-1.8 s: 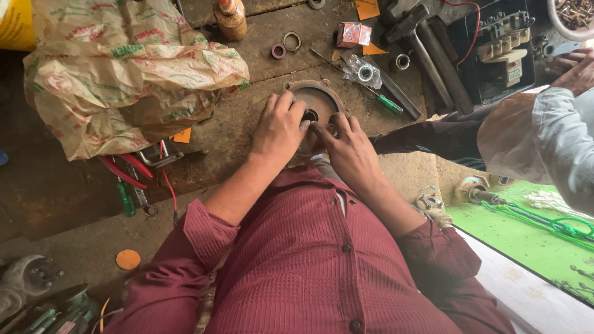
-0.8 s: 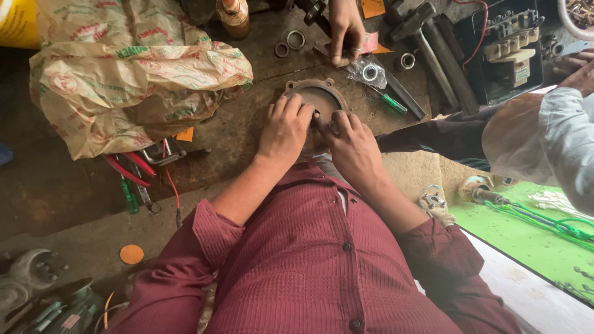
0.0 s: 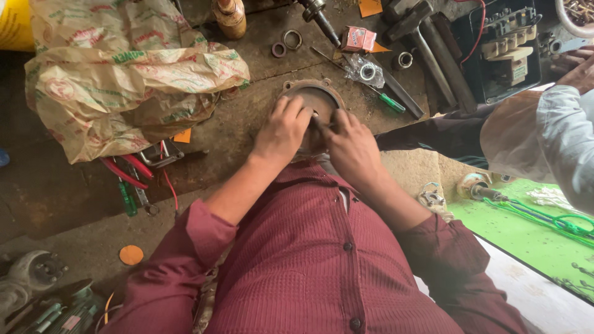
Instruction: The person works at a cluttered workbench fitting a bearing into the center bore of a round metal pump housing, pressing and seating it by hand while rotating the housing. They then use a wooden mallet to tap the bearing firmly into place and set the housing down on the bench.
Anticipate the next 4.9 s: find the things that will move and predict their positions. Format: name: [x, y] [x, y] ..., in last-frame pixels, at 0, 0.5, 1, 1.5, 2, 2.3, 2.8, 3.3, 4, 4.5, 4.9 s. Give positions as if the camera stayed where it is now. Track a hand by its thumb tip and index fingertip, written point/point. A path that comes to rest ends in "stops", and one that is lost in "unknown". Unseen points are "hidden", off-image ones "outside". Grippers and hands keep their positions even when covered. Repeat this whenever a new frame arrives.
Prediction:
small white-faced bearing ring: hidden hidden [330, 119] hidden hidden hidden hidden hidden hidden [350, 117] [346, 118]
left hand: [304, 121]/[309, 113] [300, 141]/[307, 123] [297, 139]/[300, 116] [295, 139]/[299, 117] [298, 140]/[305, 123] [298, 138]/[305, 120] [298, 133]/[308, 115] [299, 117]/[292, 89] [306, 122]/[293, 77] [295, 119]/[298, 105] [300, 138]/[301, 118]
right hand: [331, 144]/[316, 121] [323, 148]/[317, 121] [326, 135]/[308, 112] [328, 136]/[308, 112] [330, 145]/[312, 122] [332, 141]/[314, 118] [322, 146]/[315, 120] [329, 143]/[304, 127] [330, 137]/[304, 129] [348, 132]/[326, 118] [334, 136]/[314, 120]

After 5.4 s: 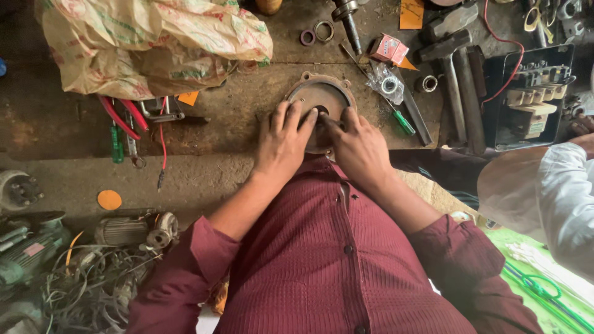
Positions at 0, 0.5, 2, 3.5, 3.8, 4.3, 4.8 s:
small white-faced bearing ring: [349, 127] [344, 127] [342, 144] [316, 117] [316, 119] [318, 116] hidden
left hand: [301, 131]/[312, 110] [302, 129]/[316, 111] [297, 129]/[309, 116] [310, 114]/[314, 105] [308, 120]/[312, 108] [311, 116]/[314, 105] [312, 116]/[316, 109]
right hand: [339, 139]/[324, 114] [341, 137]/[335, 115] [334, 149]/[339, 135] [318, 136]/[318, 117] [315, 136]/[317, 120] [315, 136]/[315, 119] [314, 130]/[316, 118]

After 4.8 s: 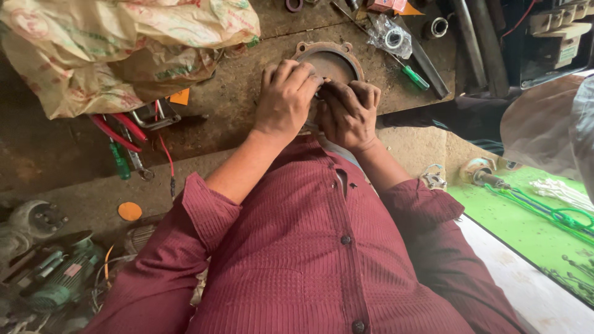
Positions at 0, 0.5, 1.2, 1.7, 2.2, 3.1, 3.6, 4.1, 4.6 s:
small white-faced bearing ring: hidden hidden hidden hidden hidden hidden [325, 87] [330, 90] [337, 89]
left hand: [317, 88]/[320, 79] [313, 96]/[318, 77] [314, 96]/[314, 88] [314, 84]/[312, 80] [332, 92]/[298, 44] [332, 91]/[300, 46] [316, 78]/[288, 33] [328, 87]/[309, 43] [314, 56]/[306, 22]
right hand: [322, 103]/[321, 89] [320, 105]/[318, 86] [326, 94]/[320, 41] [329, 92]/[325, 41] [328, 93]/[323, 40] [326, 95]/[318, 41] [397, 118]/[411, 89] [366, 130]/[380, 99] [393, 114]/[393, 91]

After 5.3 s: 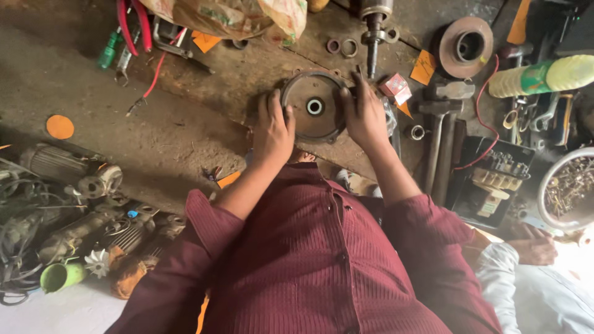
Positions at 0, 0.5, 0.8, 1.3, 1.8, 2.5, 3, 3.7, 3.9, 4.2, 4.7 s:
round metal pump housing: [315, 106] [317, 115] [317, 112] [317, 115] [310, 117] [308, 118] [307, 120] [305, 115] stops
small white-faced bearing ring: [315, 107] [315, 107] [315, 107] [315, 107] [315, 107] [309, 114] [306, 117] [305, 113] [305, 110] hidden hidden
left hand: [292, 109]/[277, 90] [311, 91]/[316, 68] [306, 119]/[308, 98] [335, 98]/[338, 81] [278, 125]/[272, 105] [310, 120]/[323, 86] [305, 124]/[326, 89] [302, 117]/[314, 81] [301, 116]/[312, 78] [303, 113]/[312, 81] [306, 118]/[316, 86]
right hand: [343, 93]/[354, 73] [341, 135]/[369, 123] [322, 123]/[341, 78] [344, 149]/[356, 140] [343, 106]/[349, 92] [310, 135]/[318, 119] [308, 133]/[316, 119] [310, 127]/[313, 113] [306, 119]/[334, 95] [303, 125]/[328, 87] [304, 125]/[328, 87]

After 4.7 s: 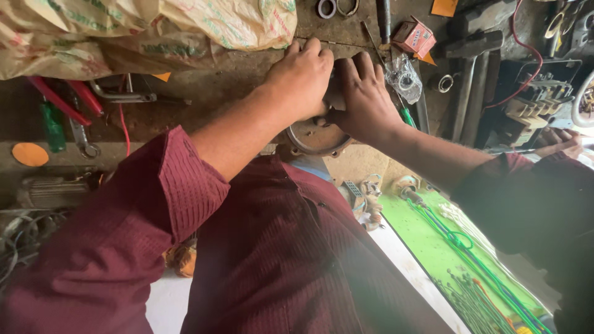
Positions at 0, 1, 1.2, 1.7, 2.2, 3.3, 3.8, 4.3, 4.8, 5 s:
short wooden rod: hidden hidden hidden hidden hidden [395, 15] [383, 162] [356, 122] [361, 102] [364, 113]
steel hammer with metal handle: [465, 83] [465, 83] [465, 83] [465, 83] [465, 83] [465, 83] [472, 82] [486, 103] [468, 165] [448, 169]
left hand: [319, 108]/[320, 65] [293, 132]/[287, 109] [311, 147]/[308, 128] [321, 142]/[320, 130] [302, 142]/[299, 135] [394, 66]/[369, 54] [376, 182]/[372, 148] [376, 135]/[372, 99] [374, 126]/[372, 76] [381, 135]/[376, 98]
right hand: [321, 121]/[338, 67] [386, 166]/[398, 149] [386, 165]/[397, 147] [396, 168]/[403, 149] [421, 153]/[431, 136] [425, 155]/[447, 143] [455, 103]/[481, 94] [481, 126]/[496, 107] [457, 198]/[476, 161] [439, 203]/[460, 166]

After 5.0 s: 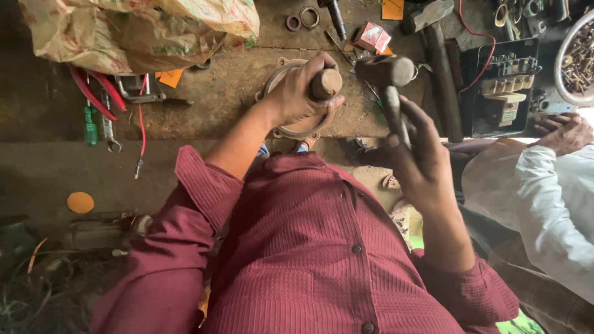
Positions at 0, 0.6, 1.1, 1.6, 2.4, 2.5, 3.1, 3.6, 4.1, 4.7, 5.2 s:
short wooden rod: [324, 85] [323, 83] [301, 71] [309, 101] [309, 89] [311, 95] [311, 98] [297, 63] [296, 79] [300, 97] [302, 97]
steel hammer with metal handle: [394, 109] [434, 106] [450, 104] [480, 145] [395, 125] [430, 150] [416, 188] [380, 143] [381, 141] [357, 131] [335, 127]
left hand: [342, 103]/[331, 71] [342, 96]/[330, 78] [327, 87]/[313, 71] [326, 116]/[320, 95] [327, 111]/[323, 86] [325, 116]/[325, 94] [324, 114]/[323, 90] [299, 88]/[296, 36] [317, 109]/[322, 71] [306, 122]/[318, 95] [310, 116]/[320, 83]
right hand: [394, 142]/[404, 104] [381, 133]/[396, 83] [438, 145]/[483, 102] [402, 152]/[425, 120] [395, 162]/[427, 119] [403, 178]/[448, 132] [358, 167]/[359, 127] [375, 177]/[398, 142] [372, 175]/[399, 142] [359, 165]/[379, 135] [341, 160]/[347, 122]

